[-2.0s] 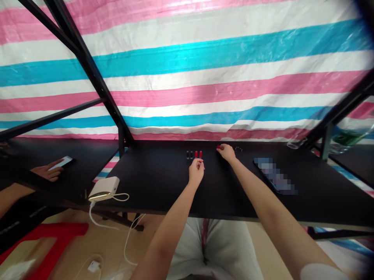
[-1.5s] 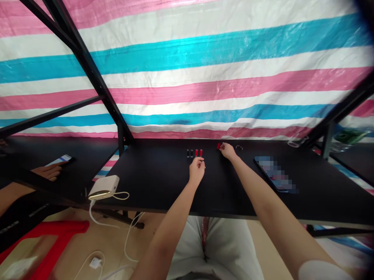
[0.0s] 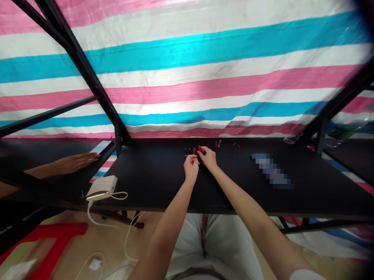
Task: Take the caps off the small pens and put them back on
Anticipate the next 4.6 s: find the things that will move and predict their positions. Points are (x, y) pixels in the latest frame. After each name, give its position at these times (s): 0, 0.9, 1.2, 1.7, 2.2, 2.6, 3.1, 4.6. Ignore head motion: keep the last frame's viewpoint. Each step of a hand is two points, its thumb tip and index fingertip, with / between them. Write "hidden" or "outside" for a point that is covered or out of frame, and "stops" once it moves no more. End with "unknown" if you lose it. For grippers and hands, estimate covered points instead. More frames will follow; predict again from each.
red pen cap: (200, 149) (202, 155) (200, 155) (199, 156) (203, 159) (217, 147) stops
small gray pen body: (203, 152) (205, 156) (203, 156) (204, 156) (208, 161) (214, 154) (221, 146) (221, 147)
left hand: (197, 158)/(197, 157) (199, 156)/(200, 156) (197, 154)/(198, 156) (200, 156)/(201, 156) (201, 158)/(201, 161) (202, 160)/(202, 161) (202, 161)/(203, 162) (199, 159)/(196, 147)
right hand: (199, 151)/(199, 148) (207, 157)/(203, 159) (204, 158)/(202, 155) (204, 158)/(202, 156) (202, 162)/(201, 161) (216, 150)/(217, 150) (216, 149)/(217, 149) (213, 154)/(211, 153)

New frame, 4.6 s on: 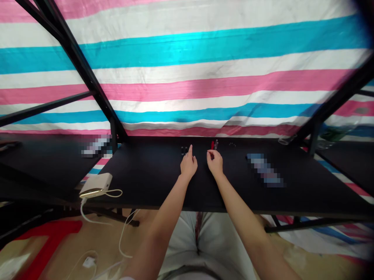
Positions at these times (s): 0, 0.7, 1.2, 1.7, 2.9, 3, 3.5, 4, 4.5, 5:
red pen cap: hidden (195, 153) (196, 156) (195, 154) (197, 158) (198, 158) (207, 154) (212, 149) stops
small gray pen body: hidden (198, 153) (201, 157) (200, 156) (201, 158) (202, 158) (207, 155) (212, 152) (217, 150) (217, 149)
left hand: (195, 158)/(192, 146) (192, 151)/(192, 151) (199, 156)/(199, 155) (197, 155)/(196, 155) (195, 157)/(198, 158) (196, 157)/(199, 158) (196, 158)/(199, 157) (198, 159)/(200, 160) (198, 161)/(201, 161) (196, 160)/(197, 154)
right hand: (209, 153)/(207, 152) (206, 154)/(204, 152) (205, 155)/(203, 161) (203, 156)/(201, 158) (199, 160)/(198, 158) (200, 160)/(198, 159) (206, 155)/(206, 155) (212, 151)/(213, 152) (215, 152)/(215, 151) (215, 152)/(216, 151)

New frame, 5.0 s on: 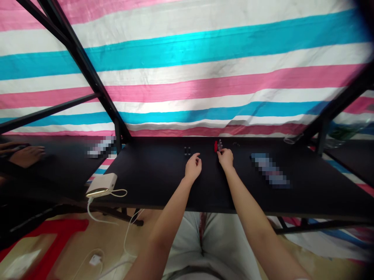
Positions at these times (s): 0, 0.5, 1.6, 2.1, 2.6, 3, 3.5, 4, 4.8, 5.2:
black pen cap: (189, 149) hidden (197, 155) (195, 154) (198, 155) (200, 155) (203, 158) (216, 152) stops
small gray pen body: (189, 153) hidden (203, 156) (203, 155) (201, 153) (205, 157) (208, 160) (220, 153) stops
left hand: (200, 160)/(200, 154) (192, 155)/(190, 145) (201, 156)/(200, 157) (197, 154)/(196, 156) (195, 153)/(193, 155) (201, 159)/(202, 157) (202, 160)/(204, 158) (202, 161)/(205, 159) (190, 156)/(185, 150) (191, 154)/(181, 148)
right hand: (219, 152)/(220, 151) (213, 154)/(213, 156) (207, 156)/(204, 159) (205, 158)/(204, 158) (206, 157)/(204, 155) (205, 159)/(202, 157) (205, 160)/(205, 159) (216, 153)/(217, 154) (219, 154)/(219, 154) (219, 154)/(220, 154)

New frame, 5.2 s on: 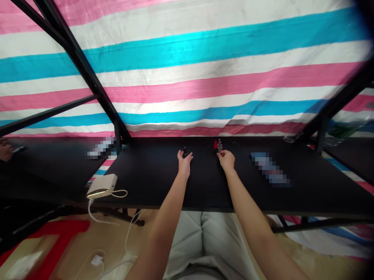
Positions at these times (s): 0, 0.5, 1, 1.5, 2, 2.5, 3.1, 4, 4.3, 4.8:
black pen cap: (185, 150) (187, 151) (199, 157) (197, 156) (196, 155) (196, 155) (194, 157) (216, 155) (216, 155) (213, 154)
small gray pen body: (185, 155) (193, 156) (202, 156) (201, 157) (200, 156) (202, 155) (204, 155) (222, 156) stops
left hand: (191, 154)/(181, 148) (191, 153)/(188, 152) (200, 156)/(198, 156) (198, 155)/(197, 155) (196, 155)/(195, 156) (194, 154)/(194, 155) (193, 153)/(192, 155) (218, 157)/(217, 157) (218, 157)/(217, 154) (213, 156)/(214, 154)
right hand: (219, 153)/(220, 153) (213, 153)/(214, 156) (205, 157)/(203, 157) (204, 158)/(201, 157) (204, 159)/(201, 156) (203, 159)/(202, 153) (207, 158)/(207, 156) (220, 156)/(221, 157) stops

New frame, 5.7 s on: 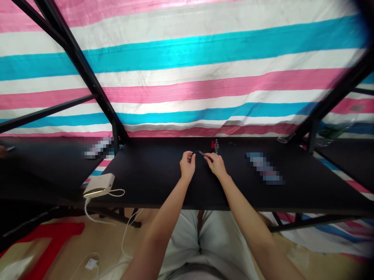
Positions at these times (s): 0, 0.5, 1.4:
left hand: (195, 156)/(192, 153) (198, 158)/(197, 150) (201, 163)/(199, 149)

